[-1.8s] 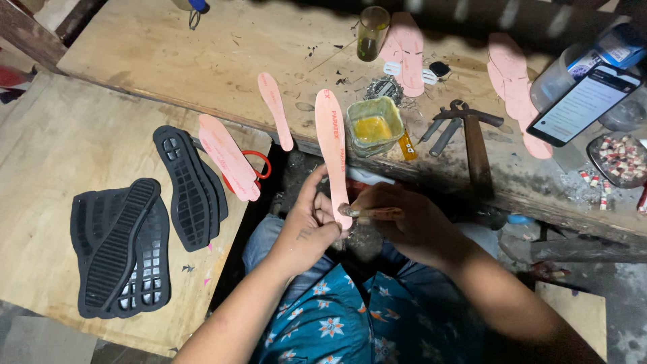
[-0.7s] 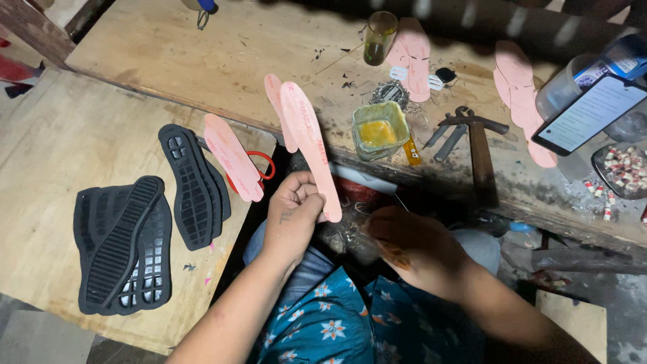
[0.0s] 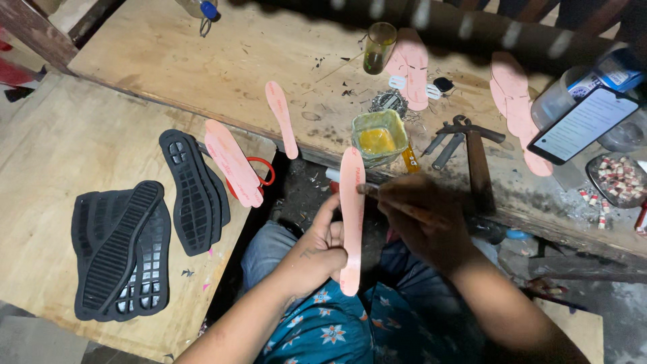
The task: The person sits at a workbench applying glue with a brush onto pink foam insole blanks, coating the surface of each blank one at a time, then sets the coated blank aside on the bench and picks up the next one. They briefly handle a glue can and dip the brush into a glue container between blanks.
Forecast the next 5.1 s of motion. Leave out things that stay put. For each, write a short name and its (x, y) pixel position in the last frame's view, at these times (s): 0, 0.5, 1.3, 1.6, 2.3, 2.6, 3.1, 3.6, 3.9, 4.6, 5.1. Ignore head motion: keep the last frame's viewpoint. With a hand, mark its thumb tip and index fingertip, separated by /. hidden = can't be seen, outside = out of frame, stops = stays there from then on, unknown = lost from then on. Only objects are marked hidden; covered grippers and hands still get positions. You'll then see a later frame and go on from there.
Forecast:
orange-handled glue brush: (399, 204) (421, 208) (422, 219) (426, 157) (391, 123) (433, 128) (406, 163) (386, 179) (381, 180) (374, 211) (369, 210)
pink insole blank: (352, 217) (325, 144) (337, 102) (326, 105) stops
pink insole blank: (281, 118) (281, 118) (281, 118) (282, 109) (278, 108) (302, 131) (344, 170) (350, 186) (348, 183) (335, 164) (328, 175)
left hand: (345, 258)/(348, 192) (322, 183)/(313, 158) (323, 142)/(323, 139) (295, 135)/(277, 127) (296, 151)/(294, 137) (317, 191)/(303, 147) (339, 235)/(341, 177) (339, 249)/(343, 188) (340, 246)/(342, 184) (346, 232)/(329, 167) (323, 200)/(328, 192)
right hand: (383, 209)/(384, 197) (400, 213)/(400, 206) (409, 222)/(405, 213) (424, 165)/(423, 159) (385, 130)/(392, 125) (419, 130)/(417, 128) (384, 177)/(386, 164) (375, 190)/(368, 177) (365, 192)/(362, 178) (363, 219)/(355, 204) (358, 222)/(344, 212)

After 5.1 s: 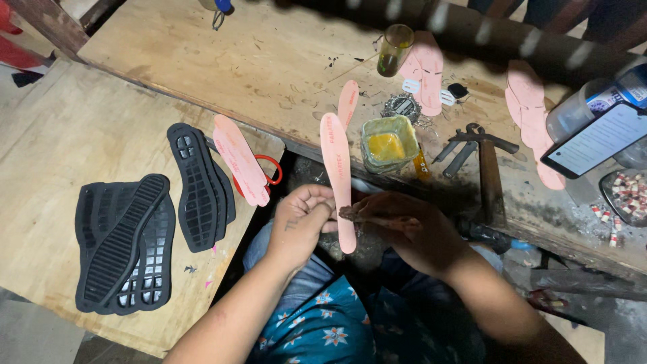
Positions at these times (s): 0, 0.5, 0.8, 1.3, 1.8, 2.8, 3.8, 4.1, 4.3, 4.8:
orange-handled glue brush: (379, 217) (394, 180) (390, 132) (428, 136) (393, 185) (396, 222) (433, 226) (437, 238) (444, 221) (394, 130)
pink insole blank: (339, 180) (319, 191) (319, 191) (315, 182) (342, 177) (348, 199) (317, 117) (324, 112) (325, 110) (319, 109)
left hand: (331, 203)/(336, 196) (321, 212)/(323, 201) (323, 211)/(323, 200) (320, 202)/(319, 187) (337, 200)/(344, 184) (337, 219)/(338, 165) (314, 133)/(304, 120) (317, 123)/(314, 122) (311, 115)/(314, 115) (293, 130)/(293, 114)
right hand: (367, 229)/(353, 219) (382, 189)/(381, 184) (384, 143)/(389, 133) (408, 143)/(411, 139) (378, 196)/(375, 186) (381, 229)/(383, 211) (415, 232)/(410, 227) (426, 240)/(420, 234) (432, 217)/(427, 211) (388, 139)/(392, 129)

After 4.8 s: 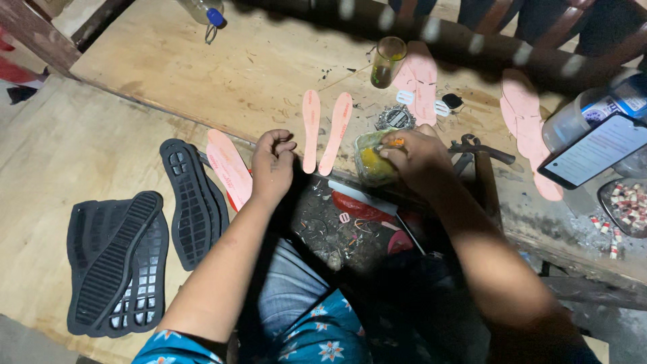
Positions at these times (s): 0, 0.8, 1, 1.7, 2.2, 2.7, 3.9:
orange-handled glue brush: (389, 145) (421, 147) (435, 151) (422, 203) (388, 218) (373, 241) (355, 317)
stack of pink insole blanks: (229, 169) (229, 166) (232, 167) (317, 259) (328, 269) (316, 265) (284, 239)
left hand: (287, 145)/(287, 129) (251, 178)/(216, 159) (245, 174)/(200, 148) (315, 264)/(321, 200) (325, 273)/(337, 205) (328, 259)/(332, 189) (302, 227)/(307, 174)
right hand: (384, 153)/(387, 143) (414, 152)/(417, 144) (429, 154)/(429, 152) (392, 213)/(393, 200) (368, 229)/(368, 215) (353, 257)/(352, 247) (338, 315)/(330, 295)

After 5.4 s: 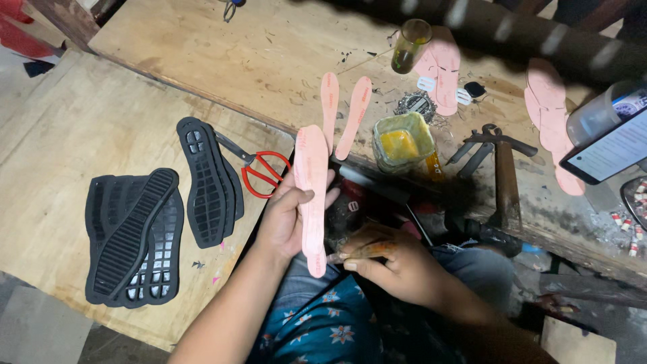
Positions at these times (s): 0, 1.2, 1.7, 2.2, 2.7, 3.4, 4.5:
orange-handled glue brush: (362, 253) (420, 130) (402, 133) (440, 162) (400, 204) (391, 213) (380, 269)
stack of pink insole blanks: (312, 199) (273, 126) (305, 236) (329, 235) (344, 237) (332, 233) (317, 196)
left hand: (310, 197)/(312, 158) (275, 110)/(281, 103) (299, 216)/(311, 206) (334, 240)/(336, 196) (349, 251)/(355, 196) (332, 244)/(347, 190) (310, 181)/(313, 143)
right hand: (354, 266)/(348, 256) (413, 140)/(418, 129) (396, 142)/(401, 134) (435, 162)/(430, 160) (395, 210)/(387, 199) (384, 221)/(387, 214) (366, 282)/(359, 264)

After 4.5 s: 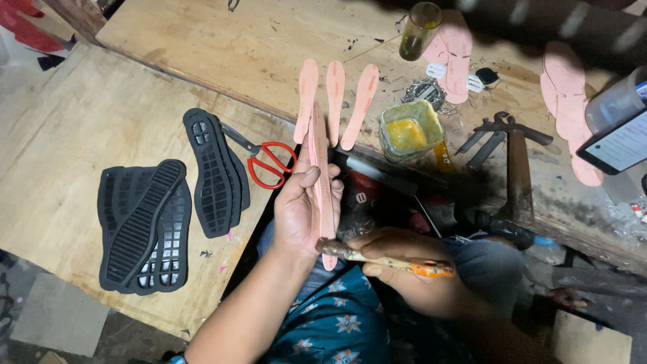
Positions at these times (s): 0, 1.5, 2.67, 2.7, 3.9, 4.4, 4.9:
orange-handled glue brush: (384, 260) (338, 227) (292, 268) (298, 261) (293, 204) (306, 105) (333, 85)
stack of pink insole blanks: (321, 187) (289, 233) (238, 234) (236, 231) (250, 225) (267, 241) (262, 256)
pink insole blank: hidden hidden hidden hidden (250, 220) (280, 114) (275, 105)
left hand: (314, 172)/(318, 133) (286, 221)/(291, 191) (226, 228)/(227, 198) (224, 227)/(223, 196) (246, 209)/(254, 192) (251, 224)/(260, 209) (255, 244)/(268, 222)
right hand: (369, 272)/(363, 255) (324, 241)/(322, 228) (276, 272)/(270, 263) (282, 267)/(276, 259) (284, 226)/(289, 235) (299, 126)/(300, 130) (324, 85)/(321, 91)

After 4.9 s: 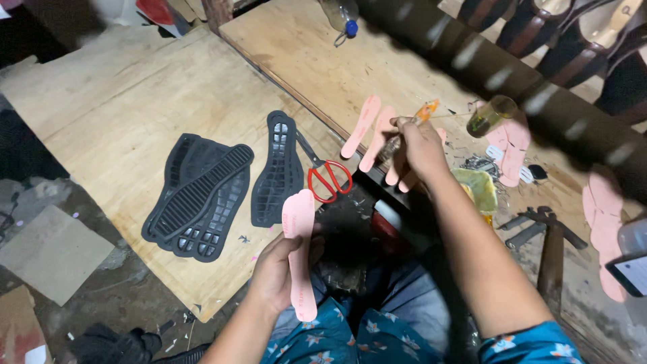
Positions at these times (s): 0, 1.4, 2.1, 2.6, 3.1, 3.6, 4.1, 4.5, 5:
orange-handled glue brush: (409, 129) (477, 203) (400, 187) (468, 162) (476, 183) (513, 180) (406, 200) (381, 236) (379, 253)
stack of pink insole blanks: (299, 253) (330, 247) (331, 246) (310, 249) (313, 242) (335, 232) (343, 226) (332, 214) (318, 209)
left hand: (298, 239)/(313, 225) (338, 246)/(343, 211) (339, 251)/(344, 212) (316, 239)/(326, 219) (315, 247)/(318, 213) (338, 242)/(341, 215) (346, 244)/(352, 218) (332, 229)/(338, 208) (323, 217)/(325, 199)
right hand: (402, 127)/(396, 131) (474, 199)/(471, 194) (384, 194)/(387, 184) (454, 166)/(463, 160) (466, 185)/(481, 183) (499, 176)/(500, 177) (393, 211)/(393, 198) (373, 248)/(369, 236) (368, 266)/(370, 255)

